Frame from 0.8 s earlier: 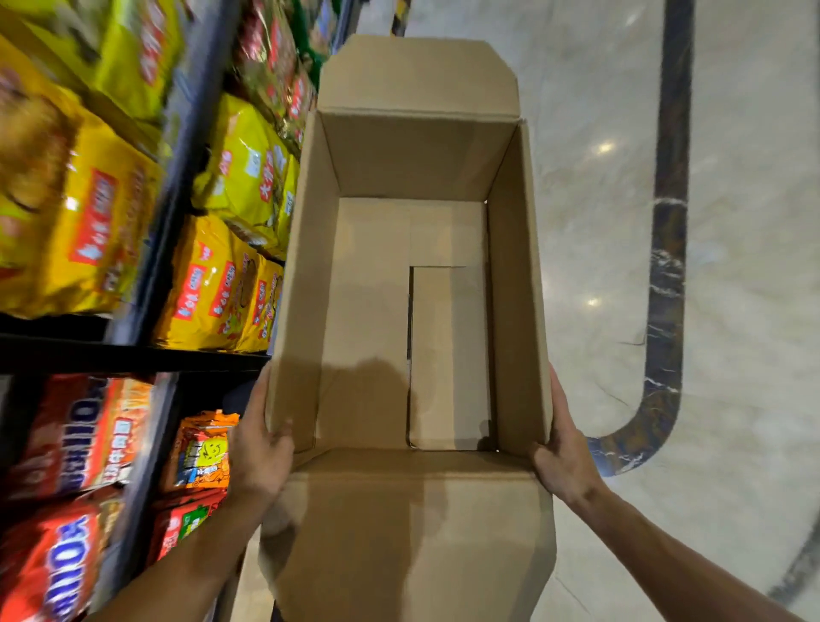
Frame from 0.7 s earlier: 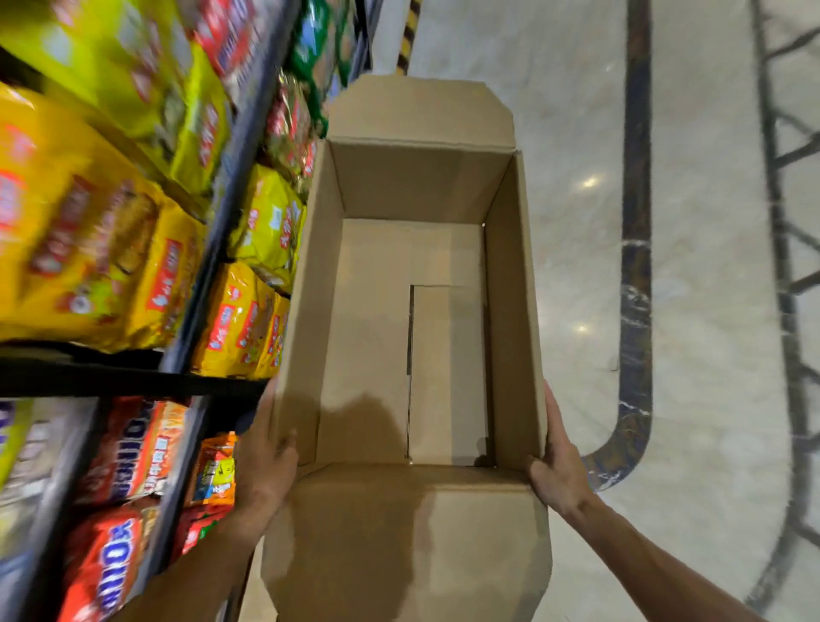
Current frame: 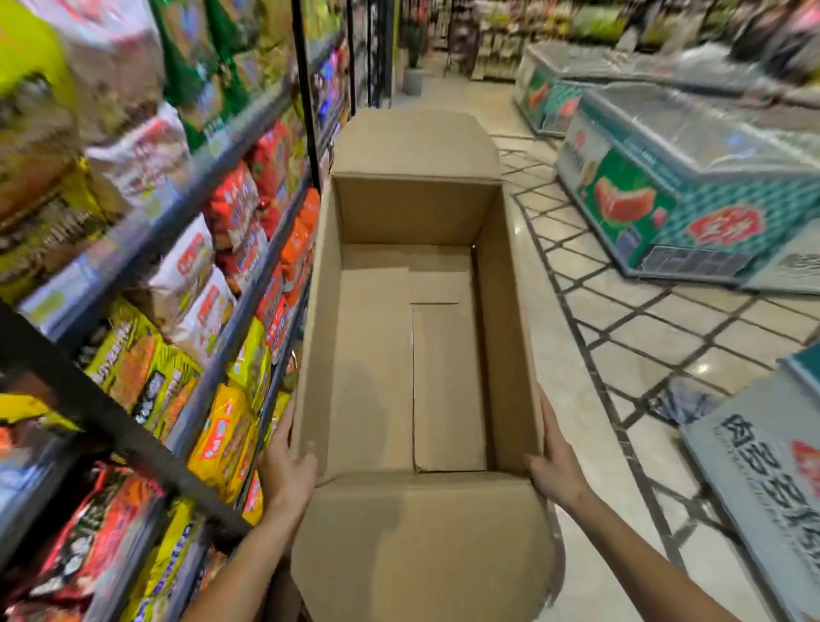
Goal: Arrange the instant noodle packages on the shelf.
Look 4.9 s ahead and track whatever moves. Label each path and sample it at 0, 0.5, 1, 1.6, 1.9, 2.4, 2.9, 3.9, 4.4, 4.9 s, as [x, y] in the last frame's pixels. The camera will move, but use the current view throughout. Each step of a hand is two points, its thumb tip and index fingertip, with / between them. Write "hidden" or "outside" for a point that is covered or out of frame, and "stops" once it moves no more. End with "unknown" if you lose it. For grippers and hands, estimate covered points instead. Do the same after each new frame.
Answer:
open brown cardboard box: [415, 349] [511, 307] [606, 237] [603, 171] [610, 157] [623, 136] [617, 130] [597, 192] [583, 225] [580, 228]
left hand: [312, 450]/[296, 402] [403, 382]/[393, 335] [514, 288]/[505, 251] [534, 206]/[530, 180] [549, 186]/[547, 164] [577, 157]/[574, 139] [581, 146]/[577, 134] [584, 198]/[578, 191] [570, 232]/[565, 224] [567, 238]/[561, 230]
right hand: [525, 459]/[535, 387] [610, 421]/[627, 353] [680, 323]/[701, 275] [653, 228]/[673, 192] [651, 208]/[669, 181] [661, 175]/[671, 153] [654, 158]/[658, 142] [630, 214]/[629, 199] [612, 244]/[615, 236] [609, 247]/[612, 238]

